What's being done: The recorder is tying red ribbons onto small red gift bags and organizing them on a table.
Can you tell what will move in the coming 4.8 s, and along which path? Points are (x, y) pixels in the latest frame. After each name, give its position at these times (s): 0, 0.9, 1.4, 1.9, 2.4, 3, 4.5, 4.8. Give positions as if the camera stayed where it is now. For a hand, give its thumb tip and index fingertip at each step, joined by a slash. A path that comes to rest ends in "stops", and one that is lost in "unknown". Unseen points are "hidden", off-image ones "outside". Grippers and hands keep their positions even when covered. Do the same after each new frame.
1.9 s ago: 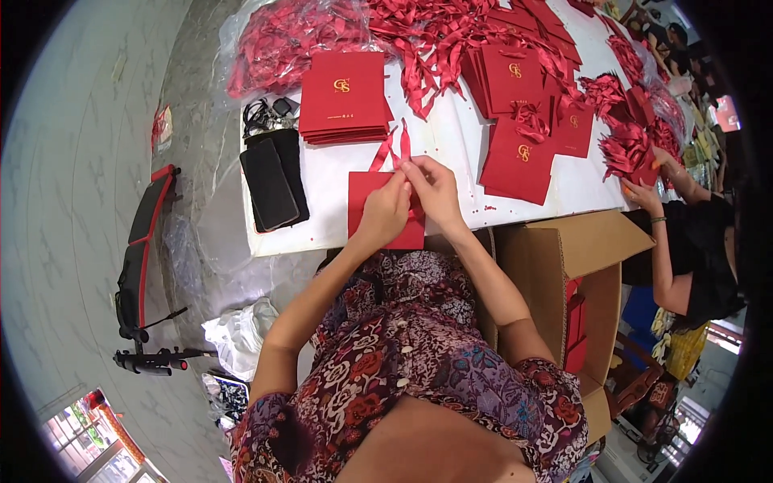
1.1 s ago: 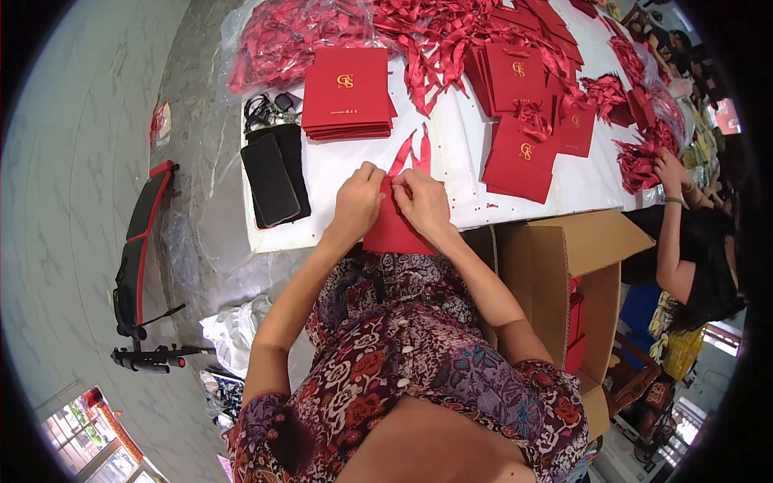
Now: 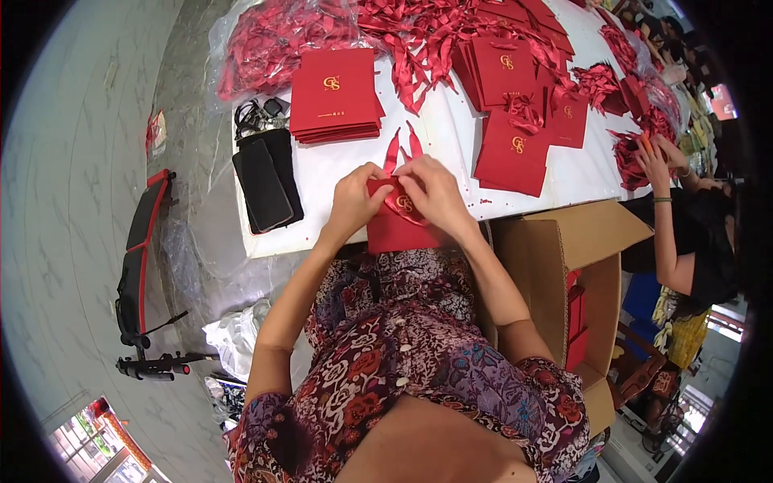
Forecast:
red gift bag with gold logo: (401, 217) (395, 228) (397, 224) (398, 220) (413, 204) (422, 175) (502, 172) (496, 173)
red satin ribbon: (406, 214) (407, 216) (408, 213) (413, 213) (426, 197) (420, 138) (498, 127) (490, 129)
left hand: (391, 186)/(385, 177) (388, 187)/(382, 181) (395, 164)/(390, 160) (405, 168)/(401, 166) (405, 194)/(393, 155) (410, 165)/(396, 137) (360, 140)/(352, 109) (356, 142)/(351, 110)
right hand: (403, 180)/(405, 176) (416, 152)/(423, 154) (411, 160)/(416, 160) (410, 158)/(405, 156) (430, 135)/(426, 135) (466, 163)/(481, 144) (489, 143)/(506, 120) (484, 145)/(497, 124)

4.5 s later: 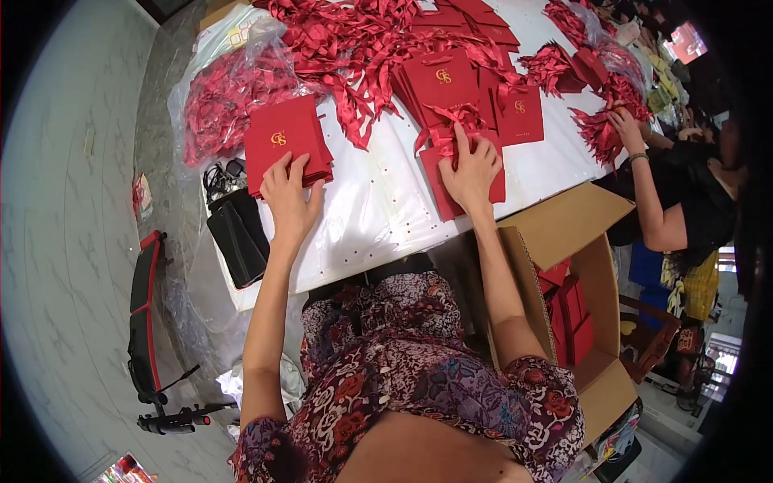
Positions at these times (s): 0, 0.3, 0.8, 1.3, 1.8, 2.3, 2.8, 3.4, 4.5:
red gift bag with gold logo: (283, 144) (283, 144) (281, 143) (310, 180) (346, 238) (350, 229) (350, 229) (350, 230) (364, 245)
red satin ribbon: hidden hidden (354, 124) (354, 124) (351, 134) (369, 151) (349, 215) (374, 235) (383, 223)
left hand: (319, 184)/(304, 156) (315, 187)/(303, 158) (303, 184)/(303, 155) (331, 218)/(343, 199) (362, 278)/(375, 260) (369, 241)/(368, 231) (356, 216)/(361, 209) (360, 217)/(353, 202) (356, 214)/(355, 205)
right hand: (444, 157)/(457, 131) (440, 161)/(449, 138) (455, 147)/(467, 134) (371, 153)/(369, 138) (367, 153)/(373, 140) (381, 209)/(389, 206) (373, 224)/(375, 225) (386, 201)/(381, 204) (374, 225)/(381, 223)

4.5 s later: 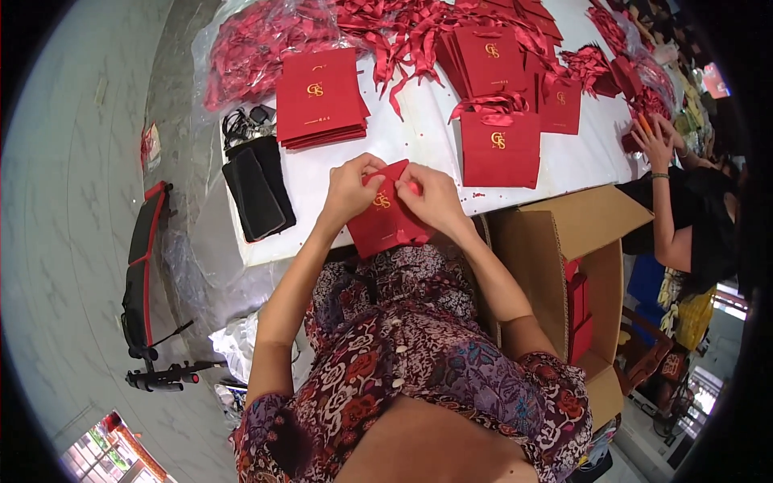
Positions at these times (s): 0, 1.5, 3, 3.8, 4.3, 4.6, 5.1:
red gift bag with gold logo: (386, 210) (360, 203) (370, 202) (377, 208) (391, 199) (390, 202) (380, 209)
red satin ribbon: (413, 190) (399, 210) (367, 193) (364, 177) (392, 162) (402, 167) (371, 156)
left hand: (381, 178)/(381, 168) (390, 183)/(392, 181) (364, 186)/(364, 188) (356, 184)/(351, 175) (353, 183)/(352, 177) (355, 181)/(357, 175) (362, 185)/(357, 179)
right hand: (399, 191)/(407, 190) (393, 176)/(395, 184) (374, 195)/(374, 179) (369, 186)/(376, 182) (369, 187)/(378, 185) (369, 186)/(377, 184) (374, 177)/(376, 174)

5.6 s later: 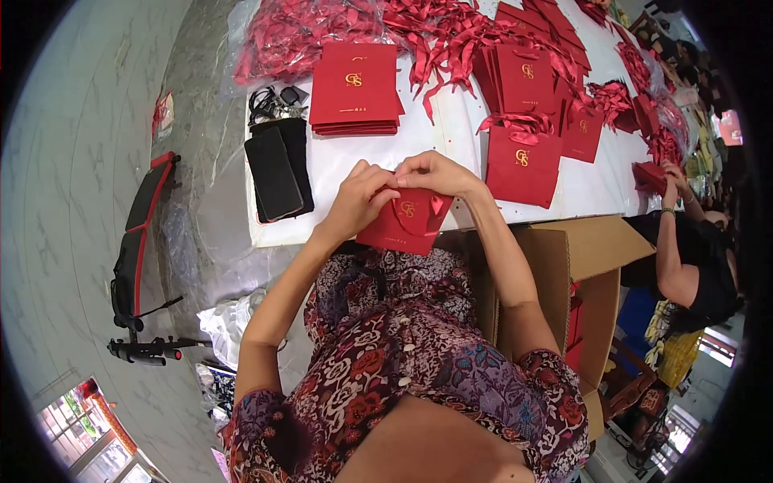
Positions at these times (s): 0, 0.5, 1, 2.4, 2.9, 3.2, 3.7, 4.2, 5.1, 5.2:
red gift bag with gold logo: (405, 217) (398, 220) (395, 220) (397, 214) (373, 201) (393, 201) (394, 204) stops
red satin ribbon: (429, 215) (412, 218) (410, 219) (433, 164) (391, 150) (400, 145) stops
red satin ribbon: (428, 97) (428, 97) (428, 97) (428, 97) (431, 100) (432, 121) (423, 125) (487, 139) (438, 178) (436, 195)
left hand: (397, 194)/(395, 186) (385, 188)/(377, 182) (385, 170)/(377, 168) (385, 231)/(384, 194) (379, 235)/(398, 197) (422, 215)/(426, 182) (426, 158)/(431, 164) (401, 193)/(400, 165) (424, 141)/(437, 142) (421, 130)/(435, 131)
right hand: (398, 180)/(395, 185) (407, 150)/(410, 153) (400, 163)/(409, 161) (437, 137)/(441, 139) (433, 122)/(440, 120) (441, 148)/(445, 148) (433, 168)/(433, 163) (523, 181)/(521, 177) (449, 228)/(440, 225) (444, 249)/(438, 248)

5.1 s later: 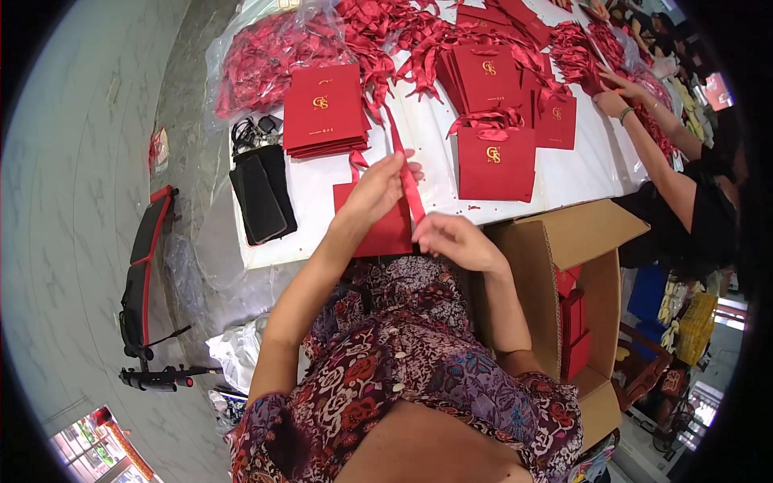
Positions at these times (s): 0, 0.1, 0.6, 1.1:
red satin ribbon: (409, 187) (409, 203) (435, 217) (475, 254)
left hand: (397, 153)/(411, 152) (393, 143)/(407, 142) (399, 147)/(409, 148) (419, 147)/(413, 138)
right hand: (427, 235)/(419, 233) (426, 256)/(420, 256) (488, 299)/(487, 296) (515, 233)/(503, 238)

